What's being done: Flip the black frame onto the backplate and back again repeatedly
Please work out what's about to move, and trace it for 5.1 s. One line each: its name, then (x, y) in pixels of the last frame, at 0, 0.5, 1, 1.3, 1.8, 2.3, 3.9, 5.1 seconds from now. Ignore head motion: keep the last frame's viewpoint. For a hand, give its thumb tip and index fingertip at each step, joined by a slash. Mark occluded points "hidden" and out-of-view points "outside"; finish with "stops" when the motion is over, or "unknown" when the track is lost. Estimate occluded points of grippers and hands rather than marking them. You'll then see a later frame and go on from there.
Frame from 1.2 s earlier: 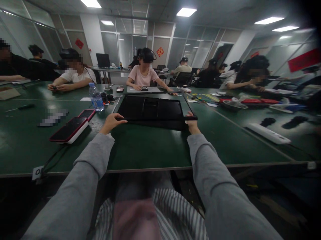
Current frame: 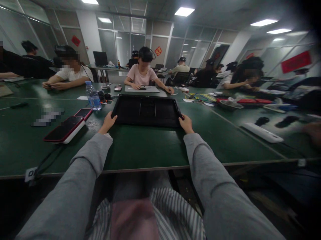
black rectangular frame: (146, 109) (145, 109) (145, 110) (145, 110) (145, 110) (149, 113) hidden (144, 115)
black backplate: (147, 111) (146, 111) (146, 112) (146, 112) (146, 111) (149, 115) (208, 113) (208, 113)
left hand: (120, 115)/(115, 112) (112, 115)/(111, 114) (113, 116)/(112, 115) (113, 116)/(113, 114) (113, 117)/(113, 111) (113, 116)/(113, 112) (109, 115)/(106, 110) (115, 119)/(113, 117)
right hand: (179, 118)/(179, 114) (179, 118)/(179, 113) (179, 118)/(179, 113) (180, 119)/(180, 114) (183, 112)/(187, 108) (180, 117)/(179, 112) unknown

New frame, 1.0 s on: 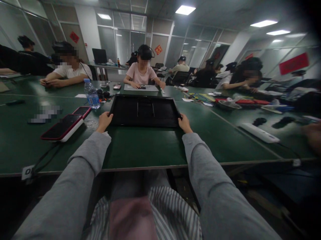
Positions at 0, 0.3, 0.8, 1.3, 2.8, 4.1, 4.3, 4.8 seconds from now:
black rectangular frame: (144, 109) (144, 109) (144, 109) (148, 112) hidden (143, 114) (144, 117) (144, 117)
black backplate: (145, 111) (145, 111) (145, 110) (148, 114) (207, 113) stops
left hand: (112, 114)/(111, 113) (112, 115)/(111, 112) (112, 116)/(112, 109) (112, 115)/(112, 110) (107, 114)/(105, 109) (113, 118)/(112, 116) (113, 119)/(112, 117) (118, 116)/(115, 113)
right hand: (178, 117)/(178, 113) (178, 119)/(179, 113) (182, 111)/(186, 107) (178, 116)/(178, 112) unknown

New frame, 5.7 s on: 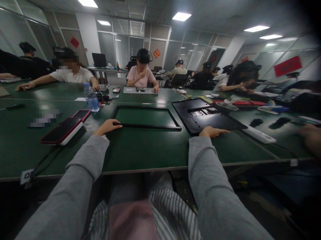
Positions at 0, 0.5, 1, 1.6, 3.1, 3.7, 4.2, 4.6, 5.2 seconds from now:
black rectangular frame: (145, 116) (147, 112) (150, 105) (150, 103) (148, 112) (146, 113) (145, 113) (145, 114) (153, 112)
black backplate: (204, 115) (201, 112) (164, 109) (150, 113) (149, 113) (146, 115) (146, 114) (145, 116) (153, 113)
left hand: (124, 126)/(120, 126) (122, 120)/(118, 121) (122, 119)/(117, 117) (122, 119)/(117, 117) (117, 118)/(115, 114) (114, 118)/(112, 119) (112, 118)/(110, 118) (111, 117)/(109, 119) (103, 115)/(100, 110)
right hand: (212, 131)/(227, 130) (202, 123)/(220, 124) (182, 119)/(184, 112) (186, 108)/(184, 110) (180, 119)/(182, 116) (178, 118)/(177, 114) (178, 120)/(178, 115) (174, 119)/(177, 114) (181, 119)/(182, 113)

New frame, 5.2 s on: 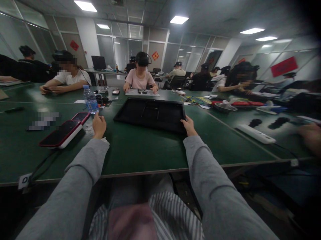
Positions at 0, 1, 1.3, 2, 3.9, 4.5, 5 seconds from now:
black rectangular frame: (152, 113) (202, 112) (204, 109) (164, 96) hidden (145, 115) (148, 111)
black backplate: (152, 115) (202, 113) (203, 115) (203, 115) (203, 115) (202, 114) (175, 115)
left hand: (103, 117)/(100, 112) (107, 119)/(112, 120) (108, 119)/(112, 120) (108, 117)/(105, 110) unknown
right hand: (181, 120)/(181, 115) (201, 123)/(213, 123) (210, 127)/(226, 123) (189, 112)/(194, 102) (212, 126)/(231, 127) (202, 125)/(219, 125) unknown

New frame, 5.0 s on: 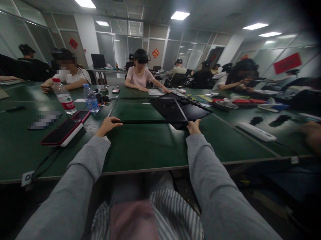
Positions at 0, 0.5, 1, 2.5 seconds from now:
black backplate: (175, 113) (151, 114) (151, 114) (143, 115)
left hand: (124, 124)/(120, 123) (124, 125)/(120, 122) (127, 125)/(126, 122) (110, 120)/(110, 121)

